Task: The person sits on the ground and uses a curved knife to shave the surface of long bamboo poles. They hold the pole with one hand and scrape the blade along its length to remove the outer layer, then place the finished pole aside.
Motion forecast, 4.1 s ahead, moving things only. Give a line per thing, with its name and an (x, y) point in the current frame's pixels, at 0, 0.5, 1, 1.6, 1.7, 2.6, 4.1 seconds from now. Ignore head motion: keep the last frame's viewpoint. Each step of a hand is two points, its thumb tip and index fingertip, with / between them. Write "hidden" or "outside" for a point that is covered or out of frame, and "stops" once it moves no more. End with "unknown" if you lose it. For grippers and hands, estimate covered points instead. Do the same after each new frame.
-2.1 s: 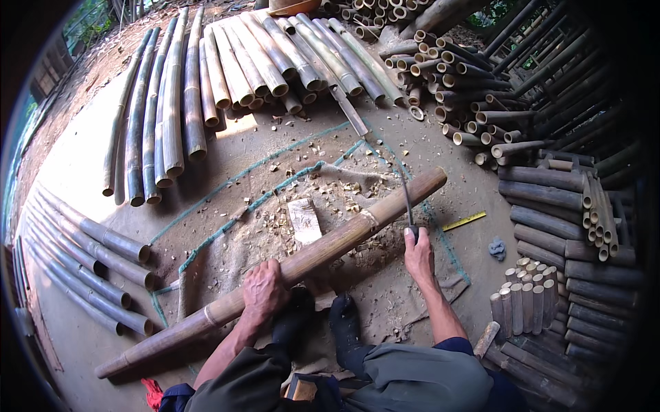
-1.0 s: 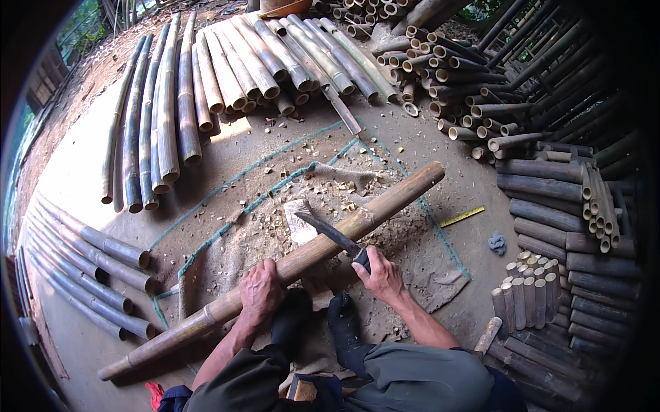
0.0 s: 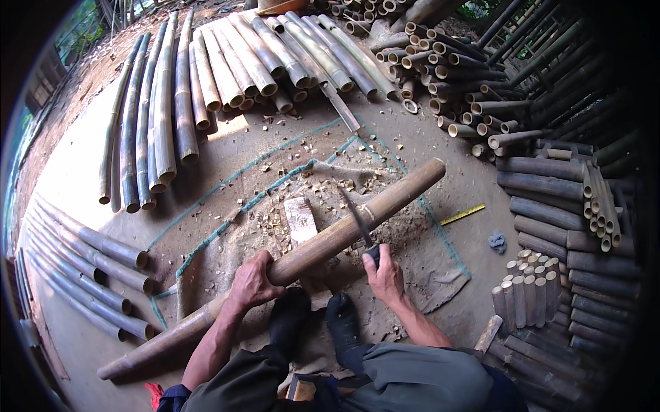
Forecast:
long brown bamboo pole: (284, 271) (283, 272) (287, 270) (286, 271) (289, 270) (287, 270) (353, 238)
curved knife with dark handle: (361, 226) (382, 216) (388, 214) (340, 237) (392, 209) (387, 244) (370, 233)
left hand: (282, 290)/(268, 266) (281, 282)/(270, 270) (285, 288)/(274, 264) (281, 292)/(269, 270) (281, 291)/(272, 269) (223, 331)/(211, 307) (277, 311)/(264, 289)
right hand: (364, 256)/(376, 252) (378, 245)/(387, 246) (374, 247)/(388, 243) (364, 259)/(375, 253) (385, 238)/(395, 240) (387, 263)/(376, 262) (370, 271)/(374, 260)

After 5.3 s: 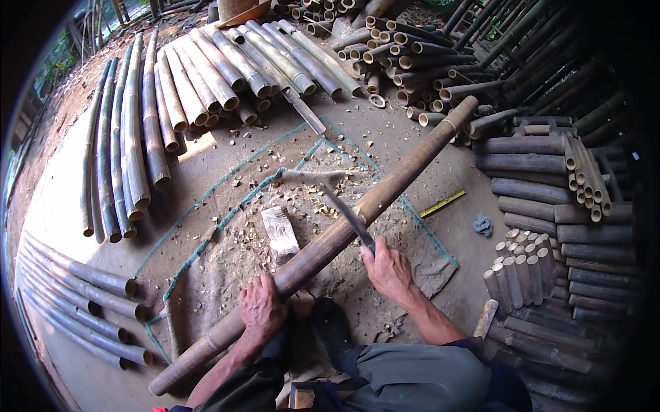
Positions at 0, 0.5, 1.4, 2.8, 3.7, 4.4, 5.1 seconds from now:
curved knife with dark handle: (354, 221) (344, 227) (324, 247) (362, 205) (388, 190) (325, 235) (391, 198)
left hand: (286, 299)/(269, 283) (287, 298)/(269, 281) (281, 297)/(266, 275) (277, 283)/(266, 273) (286, 294)/(271, 277) (275, 289)/(262, 277) (286, 300)/(272, 278)
right hand: (361, 254)/(374, 252) (362, 255)/(374, 252) (349, 265)/(360, 255) (374, 230)/(389, 228) (381, 220)/(392, 221) (346, 251)/(358, 243) (383, 223)/(393, 225)

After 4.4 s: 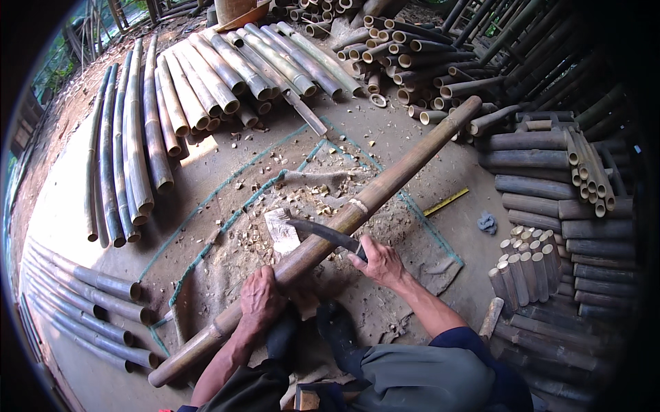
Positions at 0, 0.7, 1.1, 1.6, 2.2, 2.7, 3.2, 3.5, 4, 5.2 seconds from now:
long brown bamboo pole: (336, 230) (337, 236) (341, 232) (338, 233) (342, 231) (344, 226) (358, 217) (358, 212) (392, 185) (392, 184)
curved knife with dark handle: (332, 236) (398, 199) (366, 211) (352, 223) (370, 210) (332, 235) (417, 239) (378, 228) (446, 201) (369, 204)
left hand: (283, 290)/(269, 278) (293, 301)/(279, 279) (288, 297)/(272, 281) (288, 299)/(275, 283) (284, 305)/(278, 287) (282, 304)/(279, 287) (220, 350)/(204, 320) (214, 347)/(198, 323) (255, 313)/(243, 288) (287, 284)/(276, 267)
right hand: (353, 252)/(365, 244) (390, 224)/(399, 226) (367, 244)/(379, 239) (369, 244)/(380, 239) (369, 241)/(381, 237) (357, 248)/(370, 243) (394, 245)/(395, 246) (371, 236)/(369, 239) (433, 193)/(426, 192) (374, 228)/(386, 230)

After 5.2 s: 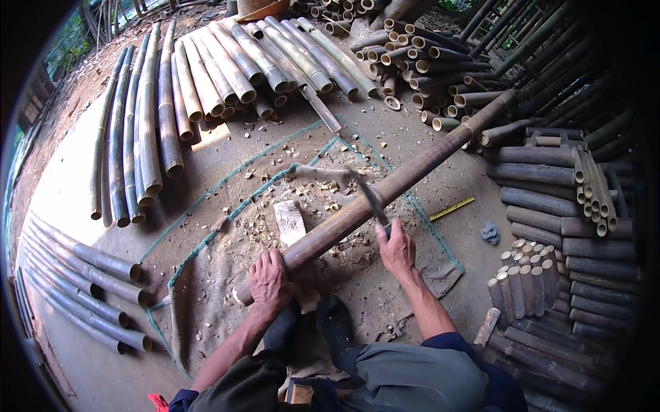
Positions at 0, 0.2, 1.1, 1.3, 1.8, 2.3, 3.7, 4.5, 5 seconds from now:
curved knife with dark handle: (373, 203) (348, 225) (347, 222) (341, 228) (402, 195) (345, 228) (332, 232) (336, 230) (357, 215)
left hand: (287, 276)/(277, 259) (285, 276)/(275, 261) (277, 289)/(263, 269) (270, 283)/(261, 273) (278, 290)/(264, 277) (273, 295)/(261, 274) (274, 293)/(262, 268) (272, 285)/(261, 273) (277, 294)/(266, 276)
right hand: (377, 227)/(389, 229) (371, 236)/(384, 233) (362, 241)/(374, 239) (358, 241)/(371, 240) (386, 224)/(394, 229) (359, 247)/(373, 243) (361, 245)/(374, 244) (359, 241)/(373, 239) (365, 239)/(376, 240)

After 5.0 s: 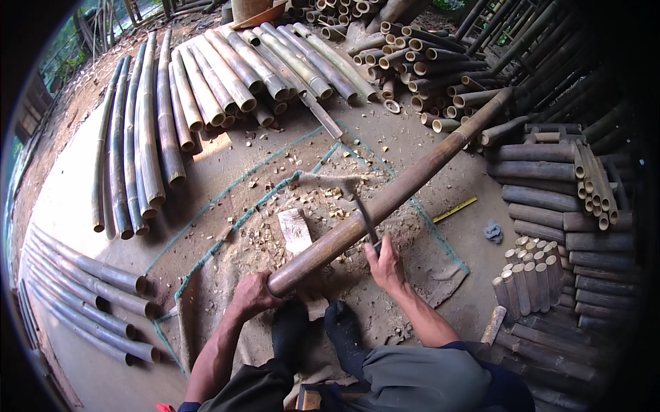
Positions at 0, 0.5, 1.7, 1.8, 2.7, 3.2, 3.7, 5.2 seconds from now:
long brown bamboo pole: (394, 195) (400, 194) (399, 191) (398, 194) (285, 199) (190, 197) (171, 196) (169, 117)
curved knife with dark handle: (367, 221) (402, 207) (396, 244) stops
left hand: (287, 301)/(276, 284) (277, 305)/(274, 287) (254, 324)/(243, 304) (253, 324)/(241, 303) (205, 408)/(189, 400) outside/(228, 409) (255, 341)/(244, 335) (193, 184)/(175, 177)
right hand: (374, 244)/(384, 244) (376, 238)/(387, 240) (400, 213)/(396, 213) (410, 201)/(399, 201) (250, 298)/(243, 269) (196, 251)/(199, 223) (211, 217)/(214, 196) (312, 315)/(307, 310)

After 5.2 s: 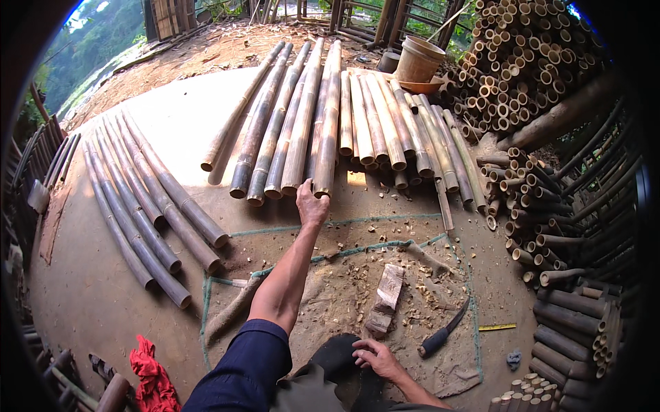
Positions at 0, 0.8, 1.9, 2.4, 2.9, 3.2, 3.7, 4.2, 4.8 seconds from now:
long brown bamboo pole: (329, 129) (332, 120) (332, 120) (332, 120) (332, 120) (332, 120) (332, 120) (334, 113) (334, 122)
left hand: (323, 197)/(310, 180) (310, 311)/(293, 278) (305, 311)/(288, 280) (305, 315)/(287, 280) (301, 309)/(285, 280) (303, 310)/(288, 281) (298, 307)/(287, 284) (305, 323)/(286, 286) (309, 322)/(291, 286)
right hand: (357, 352)/(353, 347) (378, 336)/(381, 341) (378, 337)/(380, 340) (377, 336)/(378, 340) (376, 337)/(378, 340) (378, 336)/(380, 339) (334, 226)/(325, 194) (318, 195)/(313, 180) (288, 208)/(271, 187)

